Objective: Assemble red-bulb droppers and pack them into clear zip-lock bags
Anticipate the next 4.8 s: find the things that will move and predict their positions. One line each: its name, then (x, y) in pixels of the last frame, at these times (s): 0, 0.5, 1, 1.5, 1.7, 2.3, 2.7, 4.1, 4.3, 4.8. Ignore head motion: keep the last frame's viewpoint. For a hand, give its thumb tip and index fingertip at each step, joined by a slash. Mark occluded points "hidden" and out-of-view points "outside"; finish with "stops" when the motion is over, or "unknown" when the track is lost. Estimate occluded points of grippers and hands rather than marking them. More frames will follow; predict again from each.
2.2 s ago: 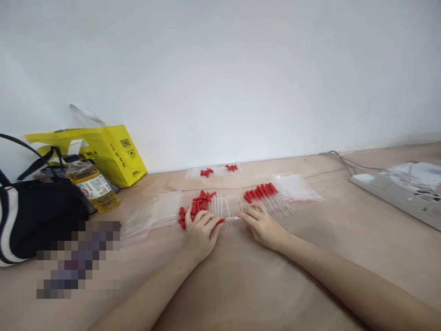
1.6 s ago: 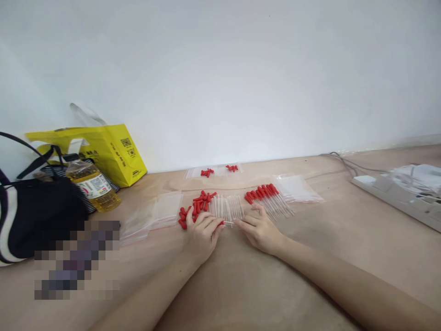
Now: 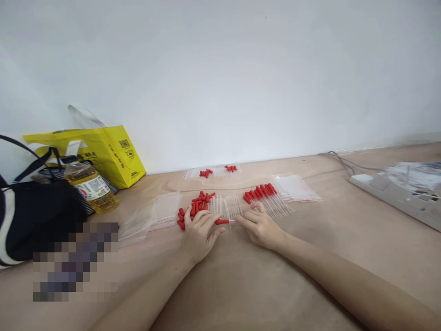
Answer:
red rubber bulb: (222, 222) (221, 224) (258, 197) hidden hidden hidden hidden hidden hidden hidden
clear glass dropper tube: (233, 221) (231, 224) (264, 206) hidden hidden hidden hidden hidden hidden hidden
red rubber bulb: hidden hidden hidden hidden hidden hidden (190, 213) (222, 221) (222, 224) (226, 228)
clear glass dropper tube: hidden hidden hidden hidden hidden hidden (239, 207) (232, 221) (232, 224) (233, 227)
left hand: (223, 226)/(222, 217) (223, 224)/(225, 226) (216, 222)/(216, 213) (196, 217)/(192, 215) (200, 216)/(192, 218) (194, 210)/(191, 212) (195, 209)/(192, 209) (221, 223)/(227, 221) (221, 223)/(226, 224) (226, 227)/(231, 229)
right hand: (246, 222)/(235, 221) (239, 226)/(233, 225) (260, 200)/(258, 202) (257, 199)/(259, 199) (250, 205)/(252, 205) (245, 204)/(245, 204) (245, 206)/(243, 206) (251, 225)/(235, 219) (249, 227)/(235, 223) (243, 229)/(234, 227)

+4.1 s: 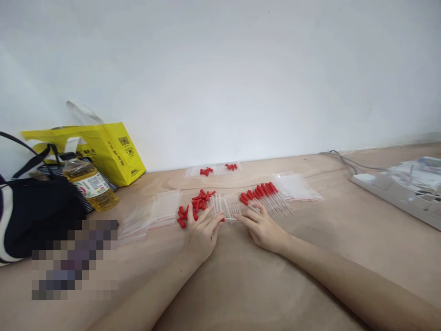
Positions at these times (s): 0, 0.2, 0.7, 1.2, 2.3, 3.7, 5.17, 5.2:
red rubber bulb: (222, 220) (222, 222) (226, 227) (226, 224) (223, 227) (259, 194) hidden hidden
clear glass dropper tube: (232, 220) (233, 222) (233, 226) (235, 223) (233, 225) (265, 203) hidden hidden
left hand: (221, 221)/(227, 219) (221, 222)/(226, 222) (226, 226)/(231, 228) (226, 224)/(229, 220) (229, 227)/(230, 220) (193, 210)/(194, 206) (211, 191)/(207, 195) (211, 190)/(207, 195)
right hand: (251, 224)/(235, 218) (249, 225)/(236, 222) (243, 228)/(234, 226) (244, 222)/(240, 222) (241, 225)/(236, 226) (261, 199)/(261, 198) (236, 203)/(240, 204) (236, 202)/(240, 204)

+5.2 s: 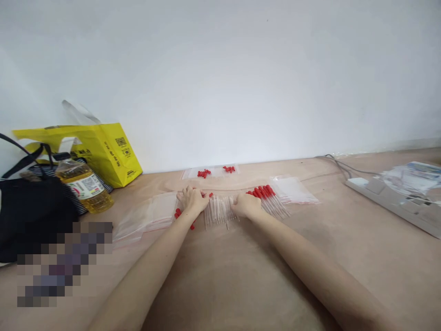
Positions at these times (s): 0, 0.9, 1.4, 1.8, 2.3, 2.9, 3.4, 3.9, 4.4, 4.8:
red rubber bulb: (203, 196) (216, 231) (215, 231) (219, 234) (221, 236) (219, 230) (219, 235) (220, 223) (251, 202) hidden
clear glass dropper tube: (234, 205) (229, 229) (227, 231) (228, 233) (228, 234) (230, 229) (229, 234) (233, 225) (258, 210) hidden
left hand: (208, 193)/(204, 197) (220, 233)/(221, 233) (219, 232)/(221, 231) (221, 234)/(224, 235) (222, 235)/(225, 238) (222, 232)/(223, 230) (222, 235)/(225, 237) (217, 229)/(220, 220) (210, 225)/(210, 215) (210, 224)/(211, 218)
right hand: (234, 205)/(238, 206) (240, 230)/(234, 230) (239, 233)/(232, 234) (238, 232)/(232, 235) (235, 232)/(232, 237) (239, 230)/(231, 231) (238, 233)/(231, 236) (239, 227)/(239, 229) (251, 206)/(254, 207) (247, 208)/(253, 208)

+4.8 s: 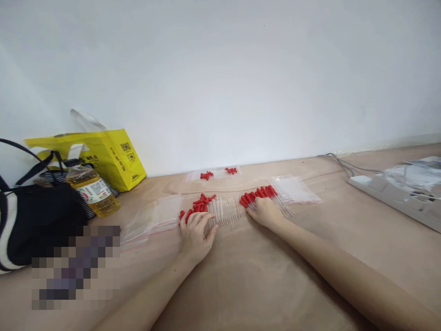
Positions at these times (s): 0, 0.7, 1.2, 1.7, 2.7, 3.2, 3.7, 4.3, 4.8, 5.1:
red rubber bulb: hidden hidden (203, 198) (203, 204) (221, 228) (222, 231) (225, 232) (227, 234) (227, 234) (225, 231)
clear glass dropper tube: hidden hidden hidden (237, 198) (233, 228) (233, 231) (235, 231) (236, 234) (236, 233) (237, 230)
left hand: (214, 225)/(215, 219) (203, 214)/(203, 211) (211, 201)/(205, 204) (208, 202)/(208, 203) (223, 229)/(226, 227) (226, 231)/(228, 234) (228, 231)/(231, 233) (229, 233)/(233, 233) (231, 235)/(233, 232) (229, 234)/(229, 228)
right hand: (250, 208)/(256, 208) (240, 205)/(245, 206) unknown

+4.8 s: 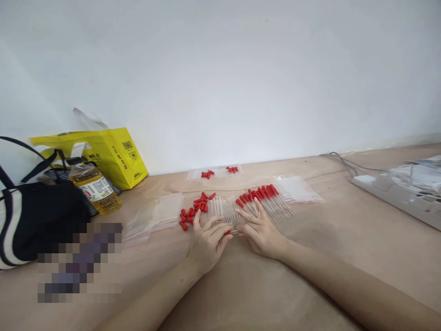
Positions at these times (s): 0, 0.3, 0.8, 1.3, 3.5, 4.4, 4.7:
red rubber bulb: (227, 233) (225, 230) (238, 201) (252, 195) hidden hidden hidden
clear glass dropper tube: (236, 232) (237, 229) (249, 212) (260, 207) hidden hidden hidden
red rubber bulb: hidden hidden hidden hidden (196, 204) (226, 227) (225, 228)
left hand: (231, 234)/(233, 231) (229, 233)/(229, 227) (220, 226)/(220, 213) (224, 229)/(225, 223) (202, 205)/(201, 207) (225, 230)/(229, 229) (226, 229)/(229, 229)
right hand: (247, 231)/(241, 238) (246, 228)/(241, 232) (251, 208)/(251, 212) (257, 203)/(256, 204) unknown

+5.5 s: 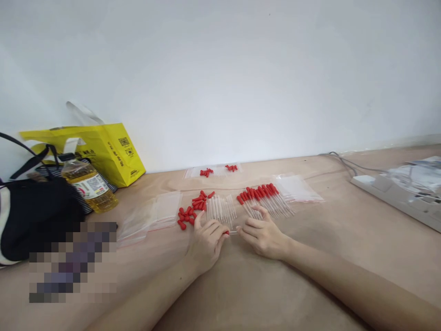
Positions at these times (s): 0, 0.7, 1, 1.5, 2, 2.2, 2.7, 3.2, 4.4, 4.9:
red rubber bulb: (226, 233) (228, 234) (226, 229) (229, 233) (230, 234) (227, 231) (240, 194) (243, 193) hidden hidden
clear glass dropper tube: (234, 233) (235, 233) (237, 227) (237, 232) (237, 235) (236, 231) (250, 206) (249, 205) hidden hidden
red rubber bulb: hidden hidden hidden hidden hidden hidden hidden hidden (194, 199) (219, 227)
left hand: (226, 232)/(229, 235) (229, 233)/(231, 238) (229, 230)/(231, 223) (230, 232)/(233, 234) (233, 234)/(233, 239) (230, 230)/(230, 233) (219, 223)/(220, 213) (192, 212)/(192, 205) (197, 199)/(197, 201) (216, 227)/(221, 227)
right hand: (245, 233)/(240, 236) (241, 235)/(237, 238) (243, 229)/(240, 229) (245, 231)/(240, 234) (244, 233)/(239, 239) (242, 231)/(238, 229) (250, 207)/(250, 212) (248, 204)/(249, 203) unknown

